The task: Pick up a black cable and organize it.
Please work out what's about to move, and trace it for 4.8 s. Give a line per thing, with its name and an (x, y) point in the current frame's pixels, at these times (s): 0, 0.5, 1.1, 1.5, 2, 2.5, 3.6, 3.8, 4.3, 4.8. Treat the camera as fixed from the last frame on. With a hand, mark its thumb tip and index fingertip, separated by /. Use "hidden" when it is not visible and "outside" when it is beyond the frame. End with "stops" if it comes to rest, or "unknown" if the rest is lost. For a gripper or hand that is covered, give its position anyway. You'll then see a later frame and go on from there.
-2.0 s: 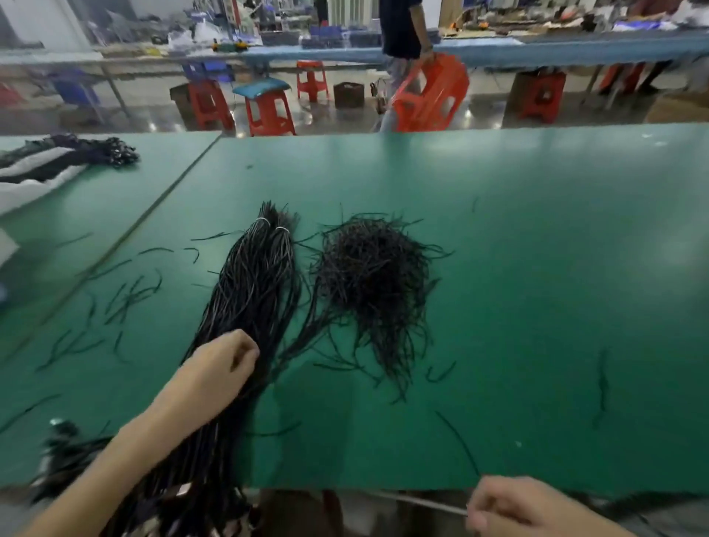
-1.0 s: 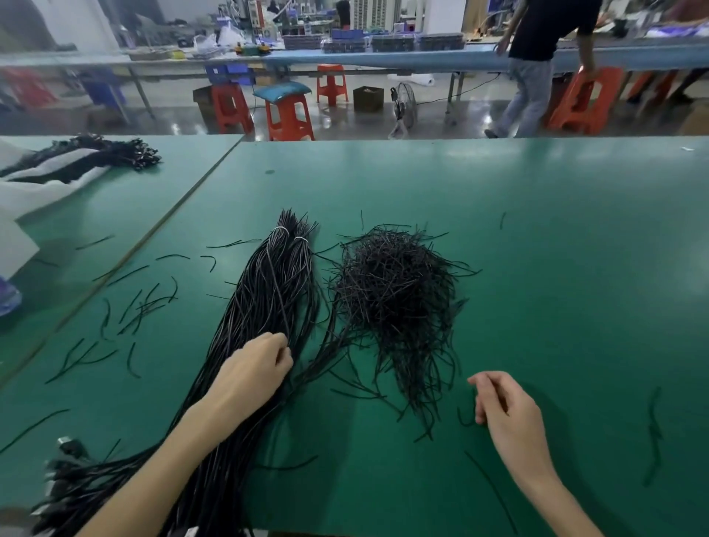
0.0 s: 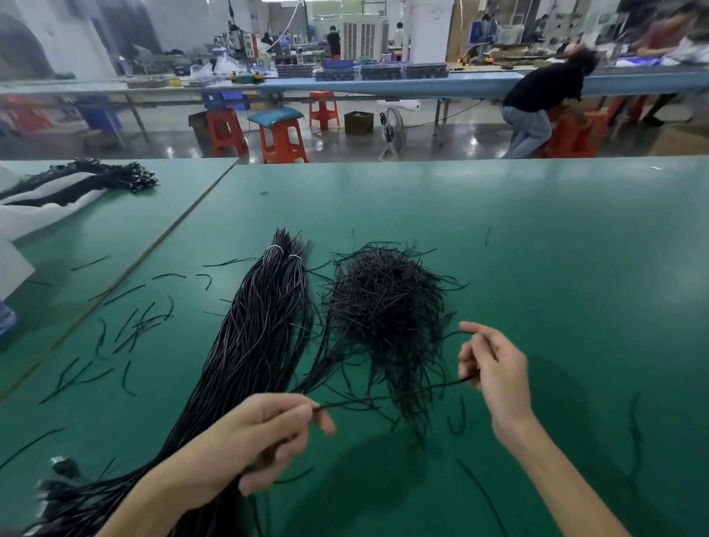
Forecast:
black USB cable: (399, 394) (364, 402) (370, 416) (385, 407) (353, 364) (397, 405) (372, 396) (382, 410) (355, 386) (367, 403)
left hand: (311, 407)/(328, 421) (294, 322)/(306, 327) (346, 343)/(352, 381) (394, 418)/(395, 454) (337, 323)/(361, 316) (405, 415)/(398, 451) (369, 382)/(353, 409) (395, 415)/(378, 447) (343, 359)/(375, 350) (344, 368)/(346, 396)
right hand: (476, 341)/(460, 332) (416, 383)/(412, 371) (373, 419)/(370, 428) (379, 391)/(407, 418) (365, 383)/(379, 420) (386, 389)/(412, 412) (370, 430)/(389, 431) (379, 441)/(393, 432) (362, 389)/(365, 420) (370, 419)/(387, 436)

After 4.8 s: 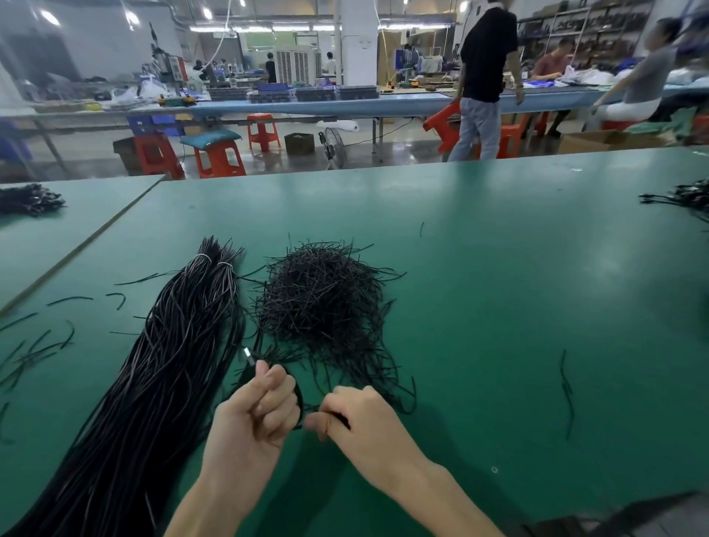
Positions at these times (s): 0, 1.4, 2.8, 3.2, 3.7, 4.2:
black USB cable: (297, 399) (310, 407) (296, 367) (302, 363) (302, 364) (303, 381)
black twist tie: hidden hidden hidden (315, 369) (301, 379) (295, 396)
left hand: (269, 363)/(269, 392) (305, 387)/(298, 397) (284, 370)/(291, 402) (287, 365)/(298, 397) (287, 367)/(295, 399) (289, 371)/(284, 412)
right hand: (302, 415)/(324, 433) (331, 412)/(314, 396) (347, 316)/(344, 326) (322, 358)/(319, 369) (306, 374)/(308, 394) (293, 402)/(303, 364)

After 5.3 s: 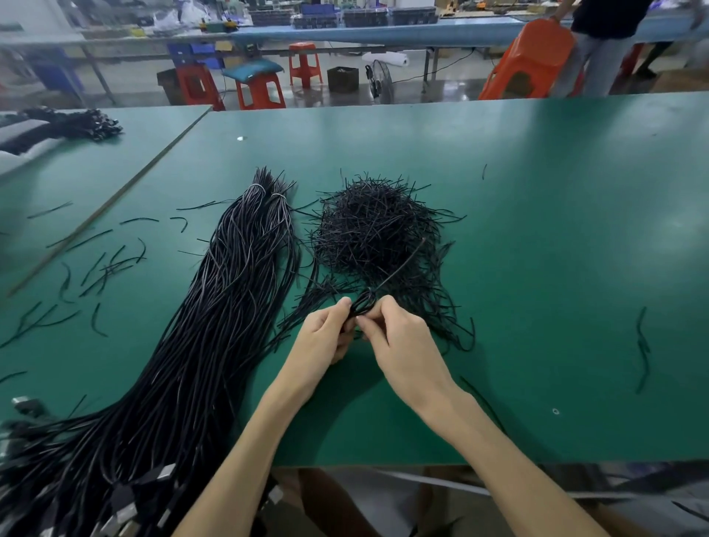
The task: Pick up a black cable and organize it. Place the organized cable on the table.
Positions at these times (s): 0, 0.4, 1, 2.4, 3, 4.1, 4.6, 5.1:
black USB cable: (361, 304) (375, 300) (375, 323) (364, 326) (368, 338) (503, 298) stops
black twist tie: (357, 316) hidden hidden (377, 321) (373, 336) (508, 296) (515, 292) (515, 292)
black USB cable: hidden hidden hidden hidden hidden hidden (290, 302) (303, 323)
left hand: (347, 297)/(341, 333) (370, 305)/(380, 318) (372, 317)/(385, 320) (365, 308)/(370, 318) (365, 352)/(372, 327) (255, 315)/(243, 322) (294, 309)/(294, 315) (297, 324)/(300, 332)
right hand: (359, 319)/(367, 329) (376, 312)/(386, 325) (382, 315)/(389, 333) (383, 325)/(397, 340) (379, 331)/(392, 350) (518, 278)/(526, 287) (358, 329)/(337, 286) (308, 332)/(306, 331)

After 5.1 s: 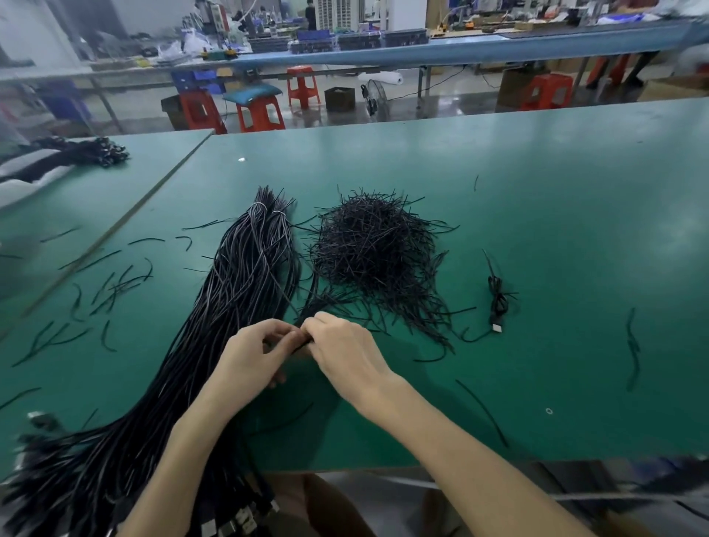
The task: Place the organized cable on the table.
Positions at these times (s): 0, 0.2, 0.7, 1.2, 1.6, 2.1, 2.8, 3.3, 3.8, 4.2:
black USB cable: (304, 332) (295, 348) (354, 290) (361, 291) (350, 347) (349, 365) (365, 353) (372, 356) (351, 323) (373, 357)
left hand: (298, 333)/(301, 341) (265, 319)/(267, 341) (265, 312)/(282, 356) (336, 362)/(331, 363) (300, 277)/(309, 294) (294, 278)/(290, 300) (286, 252)/(311, 308) (390, 310)/(396, 397) (343, 281)/(393, 281) (374, 326)/(372, 400)
right hand: (308, 341)/(307, 340) (303, 343)/(309, 343) (366, 284)/(375, 292) (398, 294)/(406, 311) (368, 372)/(389, 401) (372, 394)/(424, 417) (389, 352)/(415, 395) (388, 340)/(412, 382) (358, 336)/(364, 372) (378, 324)/(399, 371)

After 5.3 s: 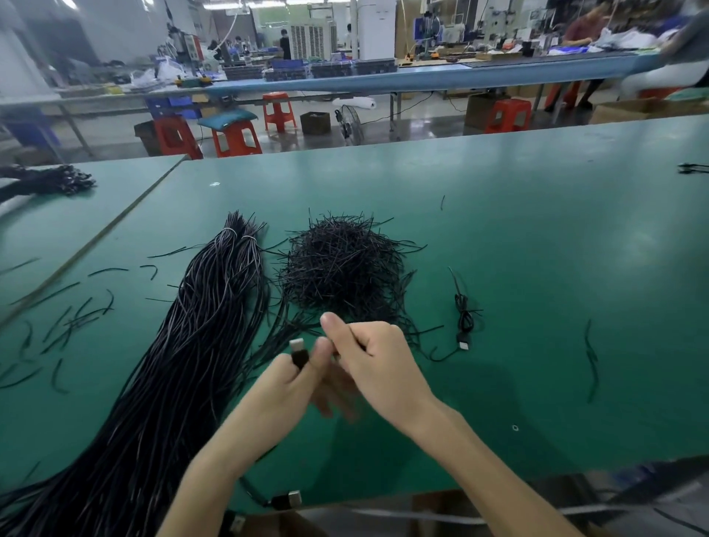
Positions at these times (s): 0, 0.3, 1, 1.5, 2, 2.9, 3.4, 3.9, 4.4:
black USB cable: (316, 357) (308, 355) (327, 357) (320, 367) (327, 368) (345, 372) (340, 374) (339, 377) (346, 368)
left hand: (332, 340)/(357, 388) (304, 311)/(351, 314) (347, 320)/(364, 352) (341, 375)/(367, 382) (349, 367)/(374, 364) (364, 384)/(387, 385) (364, 379)/(374, 397) (349, 389)/(365, 399) (344, 382)/(343, 374)
right hand: (325, 316)/(363, 368) (321, 345)/(330, 393) (327, 378)/(322, 347) (327, 400)/(316, 369) (329, 392)/(331, 361) (337, 393)/(337, 363) (339, 394)/(337, 363) (335, 404)/(337, 371) (345, 377)/(338, 368)

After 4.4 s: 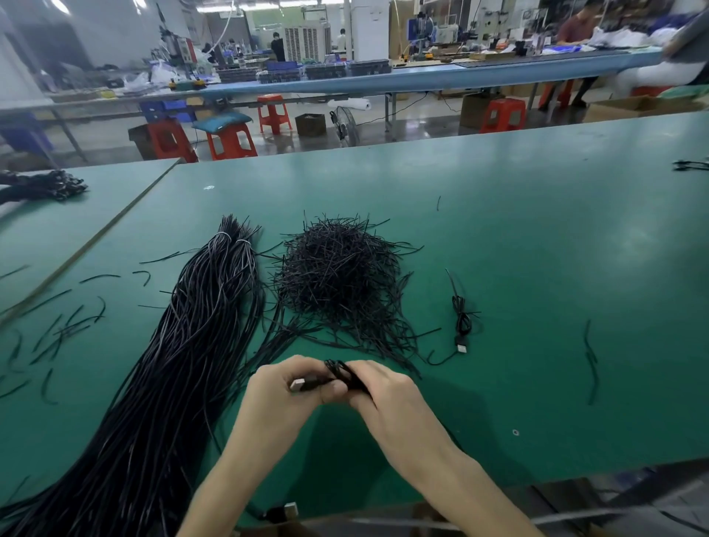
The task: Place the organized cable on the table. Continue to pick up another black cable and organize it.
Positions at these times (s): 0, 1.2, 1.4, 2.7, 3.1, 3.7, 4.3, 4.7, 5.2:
black USB cable: (342, 374) (334, 393) (336, 390) (311, 343) (323, 345) (345, 352) (351, 381) (353, 367) (348, 376)
black twist tie: hidden hidden hidden hidden (359, 351) (345, 371) (338, 396) (348, 382) (354, 373)
left hand: (340, 389)/(339, 381) (332, 387)/(324, 405) (327, 379)/(318, 405) (301, 348)/(311, 381) (312, 344)/(316, 380) (330, 350)/(325, 389) (335, 373)/(332, 411) (337, 360)/(337, 407) (334, 378)/(355, 352)
right hand: (341, 383)/(334, 375) (367, 424)/(345, 413) (373, 412)/(347, 395) (392, 317)/(396, 320) (361, 352)/(367, 362) (346, 375)/(354, 388) (339, 401)/(334, 379) (355, 381)/(361, 395) (359, 373)/(363, 388)

